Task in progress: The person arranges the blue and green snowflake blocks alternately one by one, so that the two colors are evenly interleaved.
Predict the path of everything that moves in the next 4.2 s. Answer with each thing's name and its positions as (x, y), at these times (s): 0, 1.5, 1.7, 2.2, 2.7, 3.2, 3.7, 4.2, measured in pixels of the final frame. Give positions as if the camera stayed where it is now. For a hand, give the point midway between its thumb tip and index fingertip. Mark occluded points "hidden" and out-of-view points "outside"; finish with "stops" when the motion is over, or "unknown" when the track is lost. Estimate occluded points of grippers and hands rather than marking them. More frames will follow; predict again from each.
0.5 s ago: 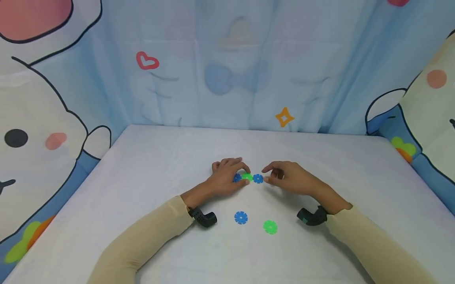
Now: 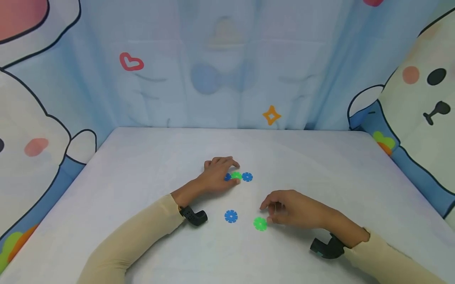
green snowflake block: (260, 224) (260, 224) (261, 225) (261, 225) (261, 226) (261, 228) (264, 218) (263, 184)
right hand: (276, 213) (272, 222) (272, 222) (273, 223) (272, 225) (271, 227) (274, 216) (274, 184)

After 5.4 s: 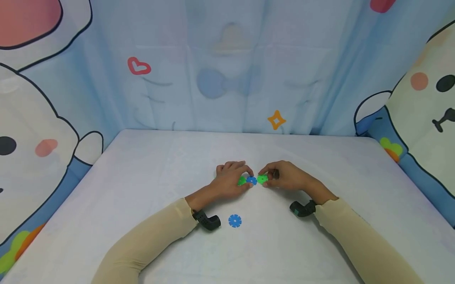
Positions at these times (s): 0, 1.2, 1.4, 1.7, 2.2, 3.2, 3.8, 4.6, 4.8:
right hand: (274, 179) (275, 179) (274, 178) (274, 179) (274, 178) (274, 178) (273, 179) (254, 218) (251, 218)

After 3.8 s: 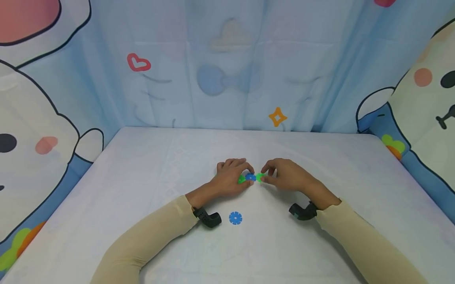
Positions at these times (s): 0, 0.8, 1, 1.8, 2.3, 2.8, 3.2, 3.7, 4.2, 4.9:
blue snowflake block: (235, 218) (235, 218) (236, 218) (236, 217) (237, 218) (237, 218) (238, 217) (239, 221) (255, 191) (276, 176)
left hand: (265, 176) (272, 176) stops
right hand: (274, 177) (254, 216) (252, 215) (246, 216) (247, 216) (248, 216) (247, 217) (249, 219) (265, 192) (286, 176)

